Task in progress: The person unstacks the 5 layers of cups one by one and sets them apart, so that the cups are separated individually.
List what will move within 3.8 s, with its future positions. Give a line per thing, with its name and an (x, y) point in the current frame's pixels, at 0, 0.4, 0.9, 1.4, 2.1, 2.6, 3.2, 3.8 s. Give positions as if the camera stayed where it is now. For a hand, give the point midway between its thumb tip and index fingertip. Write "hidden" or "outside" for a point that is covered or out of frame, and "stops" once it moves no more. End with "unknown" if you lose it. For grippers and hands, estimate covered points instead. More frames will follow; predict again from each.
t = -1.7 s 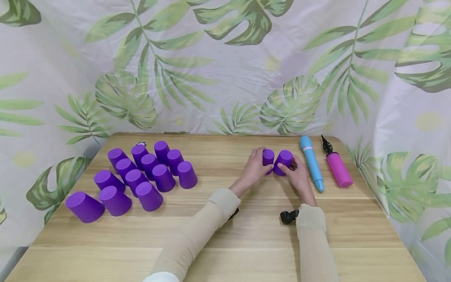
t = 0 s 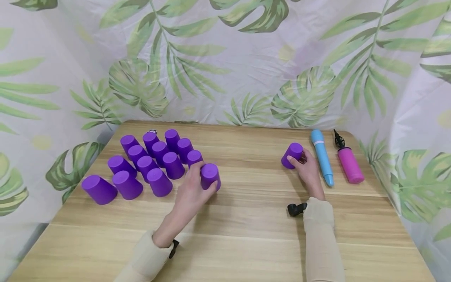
purple plastic cup: (210, 177) (189, 185) (174, 194) (174, 194) (172, 197) stops
purple plastic cup: (292, 155) (292, 155) (292, 155) (292, 155) (291, 153) (258, 147) (201, 169) (186, 181)
left hand: (203, 173) (181, 181) (165, 190) (166, 190) (162, 192) stops
right hand: (284, 152) (284, 152) (285, 152) (285, 152) (283, 148) (249, 145) (192, 166) (175, 178)

